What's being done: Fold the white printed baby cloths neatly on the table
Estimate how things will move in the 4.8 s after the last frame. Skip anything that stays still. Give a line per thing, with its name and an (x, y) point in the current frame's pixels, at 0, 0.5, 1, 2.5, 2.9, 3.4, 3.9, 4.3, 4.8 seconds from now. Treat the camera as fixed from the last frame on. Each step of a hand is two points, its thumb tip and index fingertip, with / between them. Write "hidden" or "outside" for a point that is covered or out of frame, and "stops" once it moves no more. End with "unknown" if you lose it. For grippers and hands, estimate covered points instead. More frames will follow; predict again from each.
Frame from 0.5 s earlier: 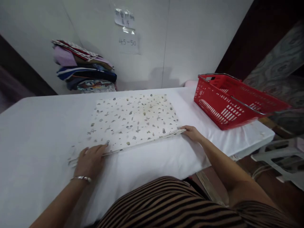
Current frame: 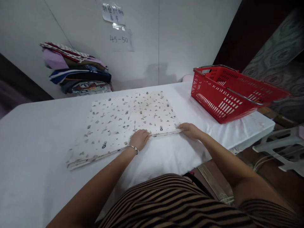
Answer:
white printed baby cloth: (128, 122) (130, 120) (129, 119) (130, 122) (130, 122) (139, 124) (137, 126) (131, 130) (131, 128)
left hand: (150, 136)/(150, 135) (150, 136)/(151, 135) (148, 132)/(149, 132) (149, 146)/(155, 143) (149, 146)/(156, 142) (146, 147)/(148, 146) (111, 156)/(116, 152) (74, 176)/(75, 177) (78, 169)/(78, 168)
right hand: (182, 131)/(178, 129) (168, 136)/(166, 133) (170, 126)/(167, 125) (185, 133)/(180, 132) (183, 135)/(178, 134) (158, 145)/(151, 145) (153, 148)/(149, 145) (112, 159)/(109, 158) (85, 166)/(84, 163)

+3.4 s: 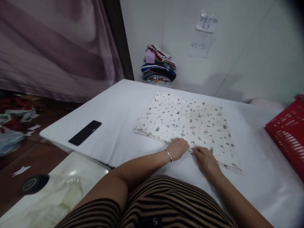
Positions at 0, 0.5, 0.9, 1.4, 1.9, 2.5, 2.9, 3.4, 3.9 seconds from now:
white printed baby cloth: (188, 124) (186, 125) (181, 126) (181, 124) (179, 122) (178, 122) (177, 121) stops
left hand: (185, 149)/(186, 148) (156, 136)/(159, 136) (133, 134)/(132, 135) (136, 131)/(136, 131) (135, 130)/(132, 128) (135, 130)/(133, 127) (135, 129)/(133, 127) (132, 129)/(132, 126) (132, 129)/(132, 126)
right hand: (197, 154)/(190, 150) (191, 154)/(187, 148) (157, 139)/(155, 137) (140, 131)/(139, 130) (139, 131)/(137, 131) (140, 128)/(139, 128) (136, 131)/(136, 131) (135, 130)/(137, 131) (135, 129)/(136, 131)

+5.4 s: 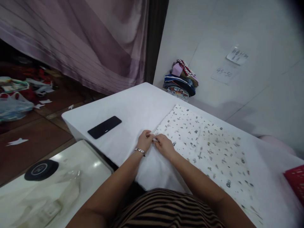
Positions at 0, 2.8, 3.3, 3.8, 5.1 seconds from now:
white printed baby cloth: (202, 144) (193, 136) (194, 137) (200, 141) (205, 143)
right hand: (155, 142)/(154, 140) (261, 210)/(260, 214) (252, 204)/(262, 215) (270, 218)/(273, 221) (206, 176)/(201, 173)

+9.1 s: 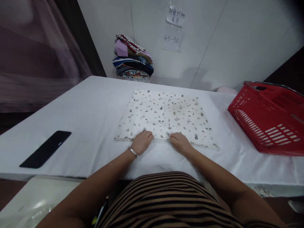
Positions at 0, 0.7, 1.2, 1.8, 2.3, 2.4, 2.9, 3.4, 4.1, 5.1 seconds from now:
left hand: (150, 138)/(152, 139) (149, 140)/(151, 140) (150, 140)/(150, 142) (147, 139)/(149, 140) (146, 138)/(148, 139) (146, 138)/(148, 140) (146, 138)/(152, 137) (147, 138)/(153, 136) (159, 139)/(162, 137) (160, 139)/(162, 137)
right hand: (172, 140)/(169, 141) (172, 143)/(169, 143) (170, 143)/(167, 142) (170, 142)/(168, 141) (169, 140)/(168, 142) (168, 141)/(167, 141) (169, 141)/(165, 137) (168, 142)/(167, 140) (174, 141)/(170, 137) (215, 142)/(219, 147)

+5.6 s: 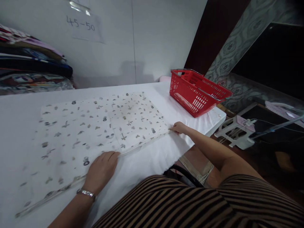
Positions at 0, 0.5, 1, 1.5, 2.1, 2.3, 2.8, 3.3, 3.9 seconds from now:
white printed baby cloth: (103, 129) (106, 133) (106, 134) (113, 131) stops
left hand: (116, 159)/(119, 155) (120, 163)/(125, 159) (120, 166)/(127, 163) (92, 162)/(89, 151) (77, 133)/(66, 129) (78, 115)/(68, 112) (67, 113)/(55, 112) (85, 110)/(76, 105) (99, 108)/(94, 104)
right hand: (169, 130)/(174, 132) (176, 128)/(177, 128) (163, 126)/(160, 123) (152, 122)/(152, 115) (143, 114)/(144, 108) (133, 107)/(134, 102) (134, 100)/(137, 97) (117, 104)/(119, 98) (97, 108)/(98, 103)

